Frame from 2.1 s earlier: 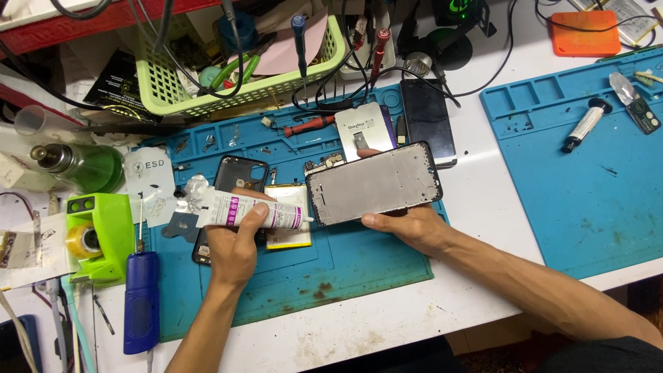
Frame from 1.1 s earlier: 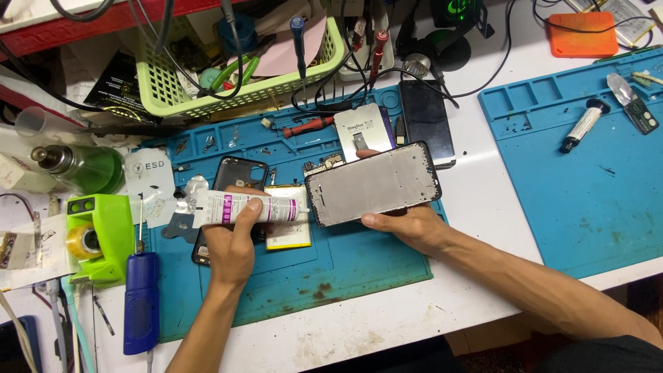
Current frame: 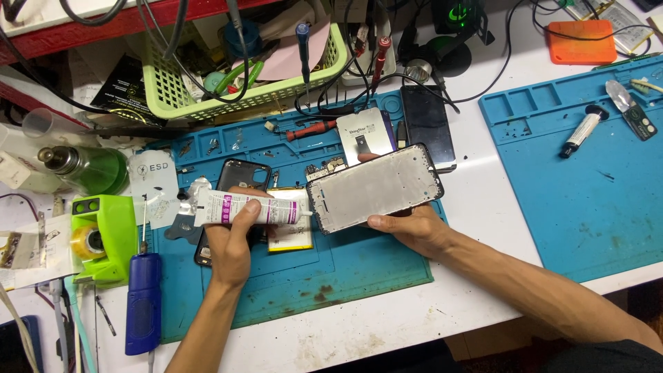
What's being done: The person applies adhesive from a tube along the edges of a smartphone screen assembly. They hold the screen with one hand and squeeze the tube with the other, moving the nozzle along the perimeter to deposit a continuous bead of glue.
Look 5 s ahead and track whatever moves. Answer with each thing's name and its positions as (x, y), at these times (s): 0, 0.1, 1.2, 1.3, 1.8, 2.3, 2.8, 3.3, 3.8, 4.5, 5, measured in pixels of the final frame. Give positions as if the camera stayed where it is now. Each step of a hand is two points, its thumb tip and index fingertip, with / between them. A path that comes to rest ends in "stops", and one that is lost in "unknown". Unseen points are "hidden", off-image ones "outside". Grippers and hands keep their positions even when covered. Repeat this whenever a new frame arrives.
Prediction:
white and magenta glue tube: (252, 209) (247, 207) (254, 238) (252, 238) (257, 241) (254, 214) (273, 214) (271, 214) (272, 214) (270, 213) (268, 210)
phone frame with grey plate: (375, 189) (375, 188) (345, 199) (342, 199) (359, 230) (374, 220) stops
left hand: (249, 201)/(264, 196) (247, 203)/(263, 197) (241, 234)/(274, 231) (237, 236)/(270, 231) (243, 239)/(273, 233) (250, 214)/(270, 199) (282, 214)/(287, 199) (280, 211)/(286, 198) (281, 212)/(287, 197) (278, 210)/(283, 194) (275, 209)/(281, 191)
right hand: (370, 216)/(356, 177) (371, 217)/(357, 178) (426, 182)/(353, 162) (416, 180)/(351, 172) (396, 188)/(339, 183) (400, 182)/(355, 180) (396, 182)/(349, 194) stops

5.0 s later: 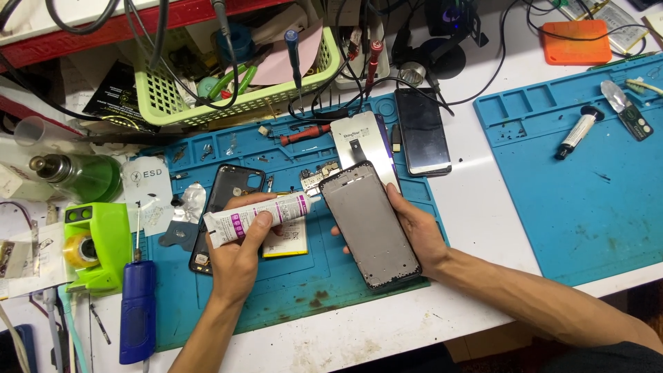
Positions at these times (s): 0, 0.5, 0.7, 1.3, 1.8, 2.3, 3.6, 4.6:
white and magenta glue tube: (260, 217) (258, 216) (258, 215) (249, 210) (250, 217) (250, 221) (258, 229) (259, 231)
phone frame with grey plate: (370, 226) (370, 226) (369, 226) (368, 230) (341, 233) (350, 237) stops
left hand: (267, 216)/(273, 198) (266, 214)/(272, 197) (265, 212)/(269, 194) (238, 205)/(258, 193) (227, 200)/(262, 204) (225, 210)/(260, 205) (243, 217)/(265, 221) (243, 219)/(263, 220)
right hand: (389, 185)/(340, 204) (389, 186)/(339, 203) (389, 188)/(341, 202) (387, 184)/(334, 206) (357, 178)/(302, 208) (366, 181)/(309, 214) (371, 183)/(315, 210) (373, 185)/(316, 211)

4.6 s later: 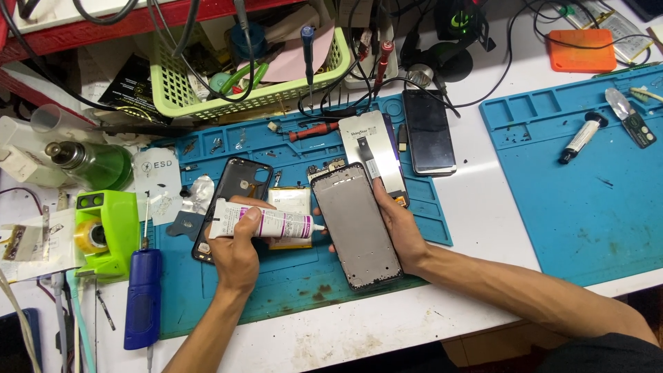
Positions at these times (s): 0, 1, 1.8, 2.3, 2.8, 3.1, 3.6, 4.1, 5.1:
white and magenta glue tube: (266, 222) (264, 221) (265, 221) (260, 217) (256, 214) (262, 216) (284, 243) stops
left hand: (252, 209)/(271, 211) (249, 208)/(267, 209) (250, 209)/(269, 211) (245, 207)/(263, 206) (243, 206)/(261, 204) (246, 205)/(265, 206) (279, 225)/(294, 234) stops
right hand: (379, 180)/(322, 205) (376, 180)/(321, 206) (376, 178)/(320, 205) (375, 181)/(322, 206) (375, 180)/(322, 206) (376, 179)/(321, 205) (374, 171)/(319, 191) stops

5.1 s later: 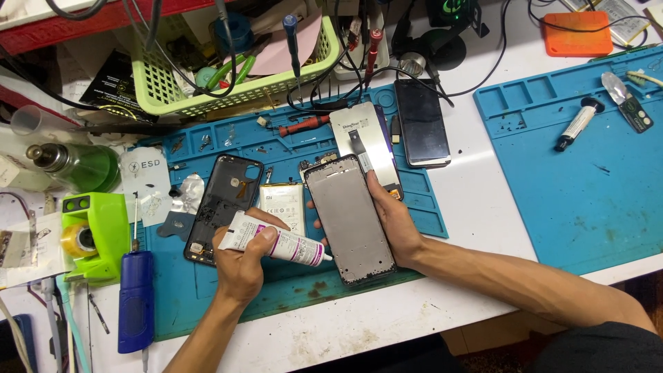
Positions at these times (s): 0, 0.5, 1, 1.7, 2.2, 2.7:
white and magenta glue tube: (278, 242) (276, 241) (274, 238) (270, 237) stops
left hand: (270, 227)/(286, 233) (268, 223)/(283, 231) (265, 225)/(282, 231) (262, 223)/(279, 229) (260, 223)/(278, 228) (255, 220)/(274, 224)

